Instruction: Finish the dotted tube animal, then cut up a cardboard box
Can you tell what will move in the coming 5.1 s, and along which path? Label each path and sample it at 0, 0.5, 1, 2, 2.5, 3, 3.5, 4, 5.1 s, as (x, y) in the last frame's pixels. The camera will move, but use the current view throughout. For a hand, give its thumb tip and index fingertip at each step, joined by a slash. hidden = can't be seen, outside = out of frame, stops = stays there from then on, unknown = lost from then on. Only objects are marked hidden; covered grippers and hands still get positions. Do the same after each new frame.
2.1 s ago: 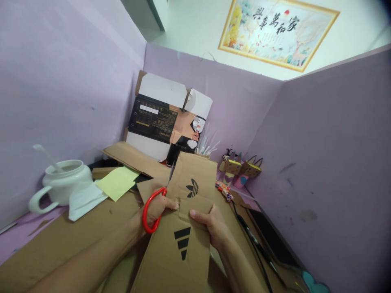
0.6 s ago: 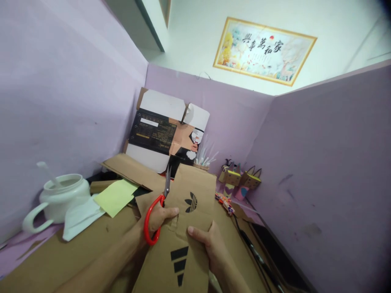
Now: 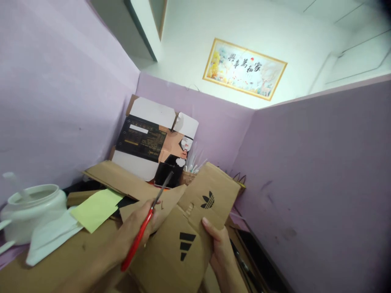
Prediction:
scissors with red and yellow handles: (150, 213) (165, 208) (180, 203) (181, 200) (182, 198) (148, 184) (153, 211) (157, 221) (163, 223)
brown cardboard strip with Adidas logos: (192, 226) (204, 215) (204, 217) (205, 217) (204, 214) (196, 216) (187, 219) (228, 202) hidden
right hand: (206, 218)/(207, 205) (217, 217)/(219, 203) (214, 222)/(207, 204) (216, 222)/(212, 205) (217, 220)/(217, 205) unknown

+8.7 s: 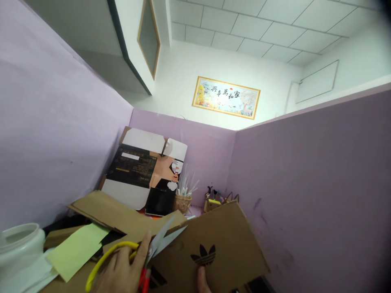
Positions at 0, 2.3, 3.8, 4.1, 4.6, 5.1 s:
scissors with red and yellow handles: hidden (124, 270) (148, 256) (149, 255) (150, 255) (153, 253)
brown cardboard strip with Adidas logos: hidden (168, 284) hidden hidden (215, 219) (220, 220)

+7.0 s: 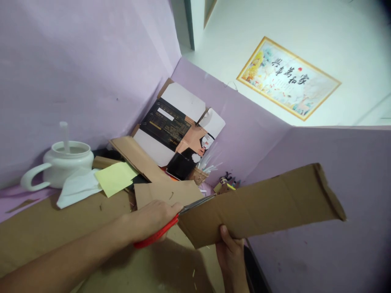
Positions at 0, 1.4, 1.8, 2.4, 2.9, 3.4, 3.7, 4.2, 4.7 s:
scissors with red and yellow handles: (176, 215) (153, 181) (161, 188) (144, 162) (133, 159) (141, 162) (138, 160) (140, 162) (138, 178)
brown cardboard strip with Adidas logos: (257, 207) (213, 210) (208, 210) (178, 215) (184, 228) (178, 205) (177, 204) (181, 205) (165, 238)
left hand: (163, 228)/(175, 221) (158, 184)/(154, 184) (161, 190)/(163, 187) (158, 169)/(151, 159) (141, 163)/(139, 158) (150, 169)/(144, 165) (147, 168)/(143, 164) (149, 168)/(147, 165) (140, 180)/(135, 181)
right hand: (223, 224)/(230, 210) (219, 220)/(214, 211) (218, 224)/(216, 207) (205, 270)/(189, 232) (240, 227)/(209, 223) (224, 227)/(220, 218) (230, 222)/(220, 216) (243, 221)/(227, 227) (217, 234)/(214, 251)

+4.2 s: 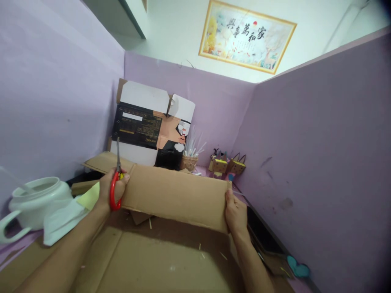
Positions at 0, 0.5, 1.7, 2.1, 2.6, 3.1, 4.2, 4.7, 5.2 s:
scissors with red and yellow handles: (118, 174) (124, 190) (114, 191) stops
brown cardboard strip with Adidas logos: (174, 197) (170, 231) (156, 248) (158, 249) (158, 249) (158, 249) (166, 244) (163, 247) (162, 247)
left hand: (129, 176)/(127, 174) (126, 190)/(123, 193) unknown
right hand: (228, 189)/(220, 199) (213, 208)/(215, 223) (208, 211)/(213, 213) (210, 222)/(214, 214) (178, 285)/(172, 245) (183, 286)/(175, 246) (185, 269)/(178, 259) (185, 278)/(173, 250) (186, 277)/(173, 250)

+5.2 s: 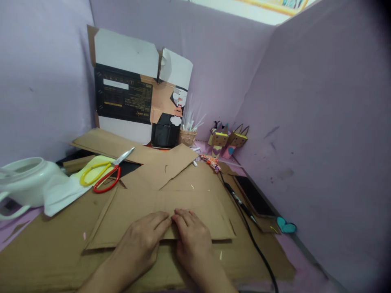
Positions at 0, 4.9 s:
brown cardboard strip with Adidas logos: (161, 215) (154, 225)
right hand: (183, 238)/(170, 218) (187, 246)/(177, 227)

